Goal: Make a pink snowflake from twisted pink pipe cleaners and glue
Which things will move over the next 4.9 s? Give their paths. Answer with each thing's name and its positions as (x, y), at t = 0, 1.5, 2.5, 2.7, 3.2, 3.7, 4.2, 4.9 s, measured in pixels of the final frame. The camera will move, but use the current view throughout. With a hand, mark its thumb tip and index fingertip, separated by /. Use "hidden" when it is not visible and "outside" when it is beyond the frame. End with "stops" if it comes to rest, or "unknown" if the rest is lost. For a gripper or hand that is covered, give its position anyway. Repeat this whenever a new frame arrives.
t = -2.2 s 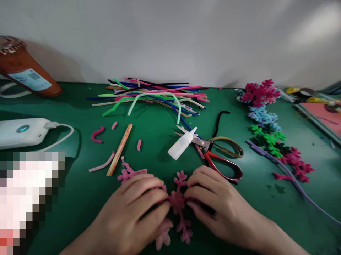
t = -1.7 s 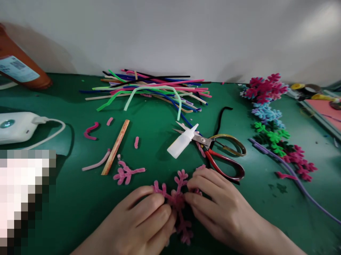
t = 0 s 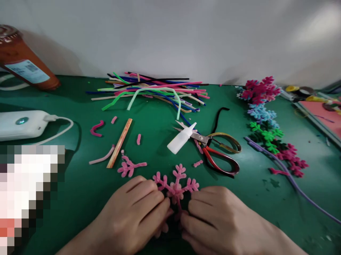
pink pipe-cleaner snowflake: (175, 191) (178, 202) (178, 194) (177, 194) (179, 203) (179, 197) stops
pink pipe-cleaner branch: (129, 167) (140, 175) hidden hidden (163, 218) (163, 215) (164, 215) (164, 217)
left hand: (164, 206)/(169, 203) (143, 176)/(146, 177) (167, 197)/(166, 211) (167, 198)/(165, 212) (155, 201)/(167, 201) (162, 207)/(177, 206) (165, 208)/(176, 203) (165, 204)/(176, 199)
right hand: (188, 226)/(195, 233) (207, 189)/(203, 191) outside outside (217, 192)/(211, 195) (209, 186)/(200, 183) (188, 195)/(182, 189) (187, 195)/(181, 189)

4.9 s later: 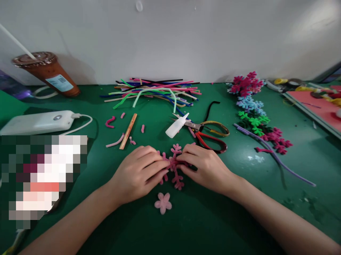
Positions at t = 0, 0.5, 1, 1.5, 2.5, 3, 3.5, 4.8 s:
left hand: (163, 169)/(170, 165) (159, 163)/(166, 160) (150, 149)/(155, 144) (158, 179)/(156, 173) (157, 178)/(162, 167) (155, 160)/(159, 155) (154, 161)/(160, 157) (162, 173)/(168, 163)
right hand: (180, 163)/(176, 162) (193, 150)/(184, 150) (196, 145)/(190, 142) (182, 163)/(178, 158) (180, 166)/(174, 158) (177, 172)/(172, 165) (177, 184)/(171, 163) (183, 162)/(181, 160)

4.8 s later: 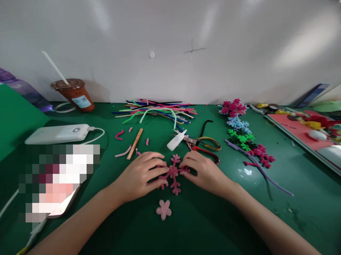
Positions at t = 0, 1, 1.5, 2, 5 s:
left hand: (165, 180)/(170, 172) (167, 187)/(174, 176) (170, 196)/(178, 185) (171, 198)/(178, 185) (172, 209)/(174, 202)
right hand: (183, 171)/(181, 170) (180, 176)/(174, 175) (184, 167)/(174, 163) (182, 171)/(173, 171) (198, 164)/(194, 162)

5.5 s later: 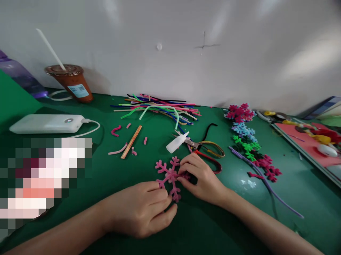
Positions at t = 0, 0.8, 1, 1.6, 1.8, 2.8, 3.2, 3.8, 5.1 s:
white glue bottle: (176, 143) (176, 143) (176, 143) (176, 143) (176, 143) (176, 143) (176, 143) (175, 139) (183, 152)
left hand: (166, 214)/(176, 208) (154, 170)/(162, 167) (158, 182)/(167, 182) (159, 171)/(164, 160) (158, 169)/(165, 160) (160, 194)/(168, 183) (154, 178)/(162, 175) unknown
right hand: (181, 177)/(180, 176) (192, 170)/(188, 173) (190, 165)/(187, 166) (187, 179)/(185, 172) (187, 180)/(183, 173) (188, 180)/(182, 173) (198, 161)/(191, 156) (182, 142)/(175, 135) (180, 155)/(184, 149)

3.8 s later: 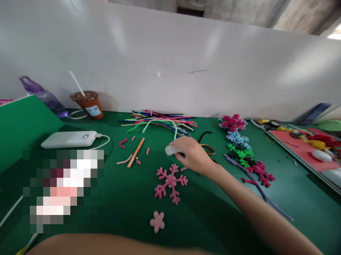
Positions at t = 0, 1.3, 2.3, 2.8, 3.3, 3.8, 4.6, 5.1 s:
white glue bottle: (173, 149) (179, 160) stops
right hand: (179, 152)/(172, 146) (176, 163)/(180, 158) (176, 162)/(180, 158) (175, 164)/(179, 159) stops

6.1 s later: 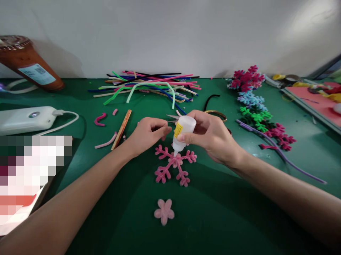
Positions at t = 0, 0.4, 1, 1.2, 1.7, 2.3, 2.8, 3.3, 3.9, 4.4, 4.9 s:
white glue bottle: (183, 133) (184, 133) (184, 134) (184, 134) (183, 135) (182, 137) (181, 137) (181, 136) (181, 135) (183, 133) (187, 124)

